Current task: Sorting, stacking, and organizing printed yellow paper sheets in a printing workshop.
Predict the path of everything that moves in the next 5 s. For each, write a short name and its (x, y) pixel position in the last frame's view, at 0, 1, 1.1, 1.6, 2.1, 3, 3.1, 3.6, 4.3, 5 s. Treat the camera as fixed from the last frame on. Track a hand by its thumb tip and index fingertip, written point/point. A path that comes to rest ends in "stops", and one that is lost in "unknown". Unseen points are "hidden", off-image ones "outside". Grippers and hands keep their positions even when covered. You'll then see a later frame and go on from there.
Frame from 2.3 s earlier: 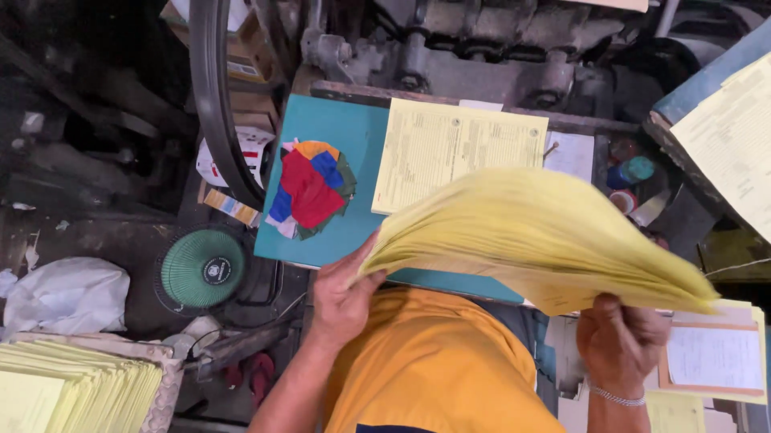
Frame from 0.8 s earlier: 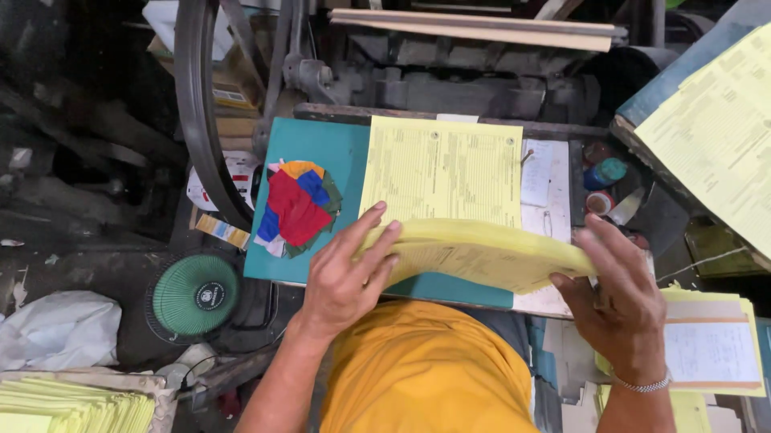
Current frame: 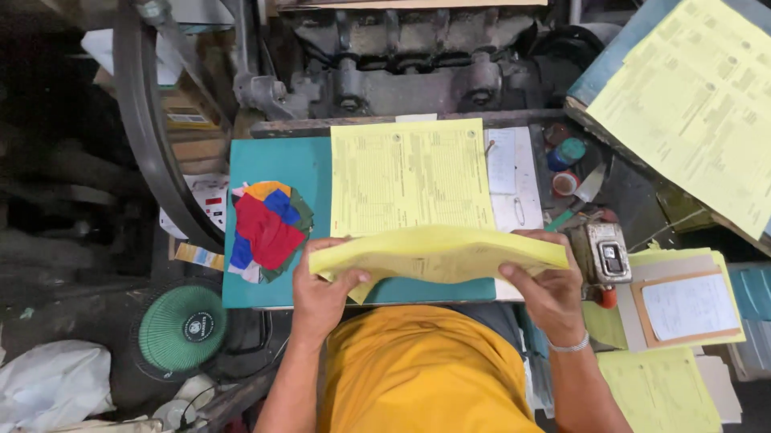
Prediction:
stack of yellow printed sheets: (436, 254) (453, 253) (444, 241) (439, 224) (409, 163) (402, 176) (399, 181) (400, 175) (413, 182) (405, 182)
left hand: (369, 273)/(346, 247) (368, 262)/(357, 243) (368, 256)/(357, 239) (353, 256)/(341, 238) (346, 177)/(335, 155) (345, 246)/(313, 179) (345, 245)/(305, 182) (353, 218)/(302, 182) (343, 229)/(338, 193) (345, 190)/(352, 180)
right hand: (502, 267)/(517, 244) (492, 266)/(510, 244) (494, 264)/(510, 248) (491, 252)/(493, 233) (473, 175)/(474, 156) (463, 240)/(484, 192) (463, 245)/(488, 196) (385, 279)/(371, 260) (525, 268)/(534, 255) (439, 303)/(434, 276)

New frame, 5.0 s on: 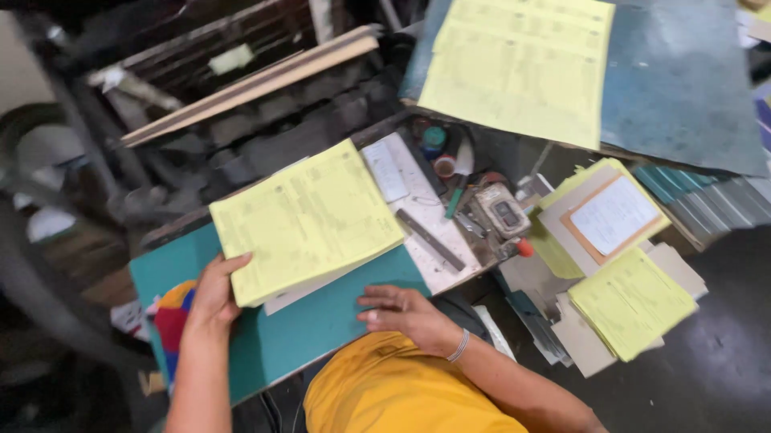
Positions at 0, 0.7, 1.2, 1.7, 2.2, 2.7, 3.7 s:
stack of yellow printed sheets: (306, 221) (295, 227) (280, 247) (276, 266) (323, 310) (318, 311) (231, 347)
beige cardboard sheet: (301, 292) (346, 287) (383, 283) (338, 268) (293, 254) (297, 247) (319, 290)
left hand: (248, 257)/(256, 243) (241, 277)/(247, 263) (228, 304)/(235, 284) (245, 313)/(235, 289) (246, 317)/(234, 291) (231, 316)/(237, 289) (249, 341)/(241, 306)
right hand: (371, 321)/(363, 296) (354, 258)/(347, 256) (434, 248)/(435, 251) unknown

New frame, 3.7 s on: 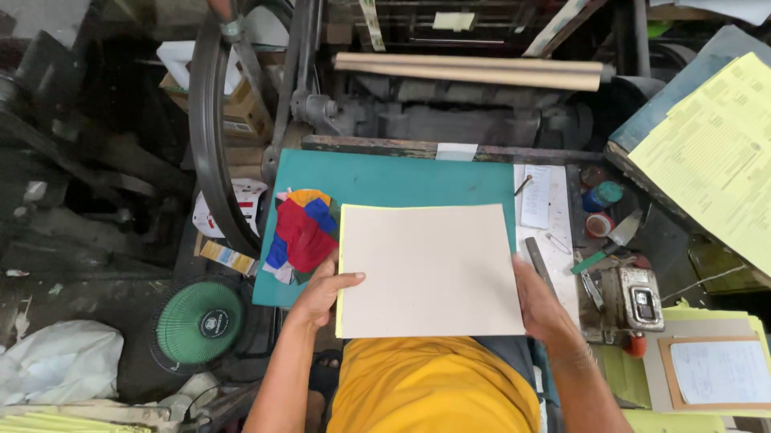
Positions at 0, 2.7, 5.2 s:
stack of yellow printed sheets: (341, 271) (443, 251) (524, 249)
beige cardboard sheet: (430, 271) (430, 287) (447, 265)
left hand: (362, 276)/(362, 243) (380, 254)/(397, 251) unknown
right hand: (529, 259)/(492, 262) (496, 311)/(515, 278) (508, 297)/(532, 274)

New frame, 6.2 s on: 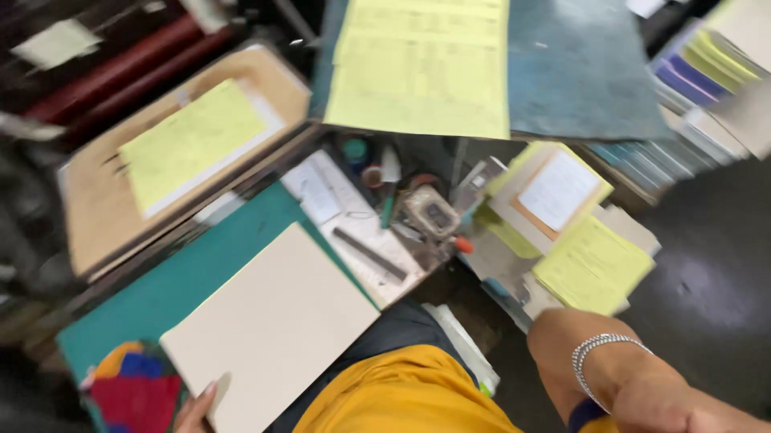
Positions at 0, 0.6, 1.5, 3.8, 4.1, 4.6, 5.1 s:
stack of yellow printed sheets: hidden (222, 281) (230, 323) outside outside outside (374, 411)
beige cardboard sheet: (270, 330) (274, 323) (291, 353) outside outside outside outside
left hand: (213, 421)/(214, 399) (232, 388)/(211, 368) (249, 432)/(216, 423) outside outside outside outside
right hand: outside/(557, 407) (307, 264)/(303, 213) (297, 274)/(296, 253) unknown

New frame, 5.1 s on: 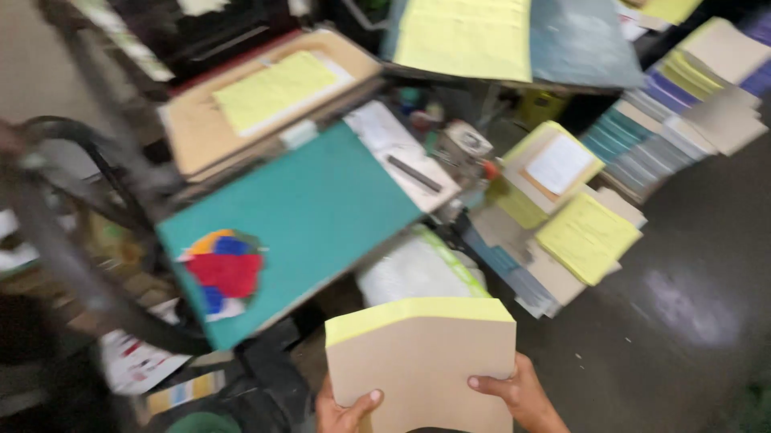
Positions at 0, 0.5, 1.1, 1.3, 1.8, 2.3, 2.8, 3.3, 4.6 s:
stack of yellow printed sheets: (419, 310) (653, 348) (730, 267) outside outside outside outside (723, 146) (675, 175)
beige cardboard sheet: (422, 373) (640, 411) (698, 311) (739, 282) outside outside outside (757, 168) (705, 193)
left hand: (375, 393)/(357, 355) (594, 394)/(578, 362) (666, 274)/(661, 257) (699, 237)/(696, 221) outside outside outside/(751, 164) (731, 168)/(700, 173) (692, 198)/(660, 206)
right hand: (473, 382)/(470, 363) outside/(677, 427) (728, 348)/(725, 352) (757, 319)/(769, 315) outside outside outside outside (691, 139)/(689, 140)

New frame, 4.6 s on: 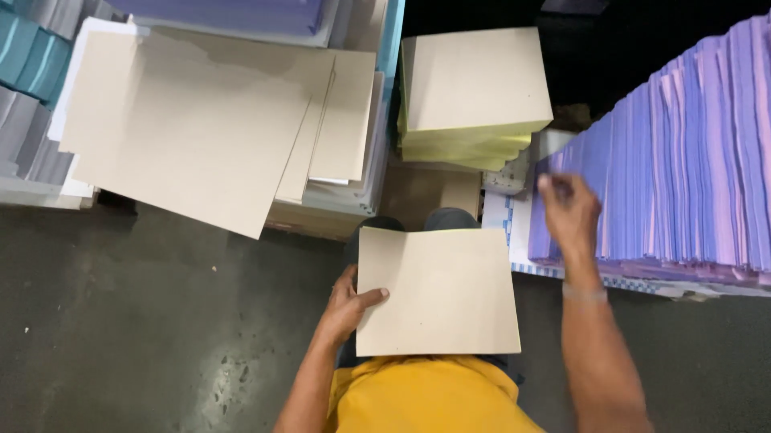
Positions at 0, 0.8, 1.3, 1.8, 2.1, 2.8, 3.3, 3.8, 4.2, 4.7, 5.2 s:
stack of yellow printed sheets: (436, 232) (436, 238) (447, 246) (459, 271) (449, 267) (426, 247) (459, 270) (543, 192) (561, 161) (539, 129) (539, 122)
beige cardboard sheet: (437, 292) (436, 298) (436, 305) (432, 333) (420, 329) (411, 308) (428, 333) (538, 194) (558, 159) (539, 129) (538, 121)
second beige cardboard sheet: (476, 79) (488, 91) (558, 71) (572, 227) (489, 230) (474, 259) stops
left hand: (383, 294)/(365, 267) (385, 298)/(363, 270) (386, 296)/(375, 267) (385, 308)/(382, 272) (370, 308)/(369, 271) (360, 299)/(354, 264) (378, 315)/(377, 273) (485, 157)/(484, 125) (512, 128)/(501, 107) (484, 108)/(468, 85) (471, 96)/(461, 78)
right hand: (541, 183)/(552, 179) (529, 129)/(563, 127) (621, 119)/(624, 120) (553, 280)/(559, 277) (497, 285)/(499, 284) (492, 305)/(471, 302) (488, 353)/(485, 337) (599, 232)/(595, 220) (617, 185)/(609, 181) (604, 145)/(595, 147) (601, 132)/(599, 141)

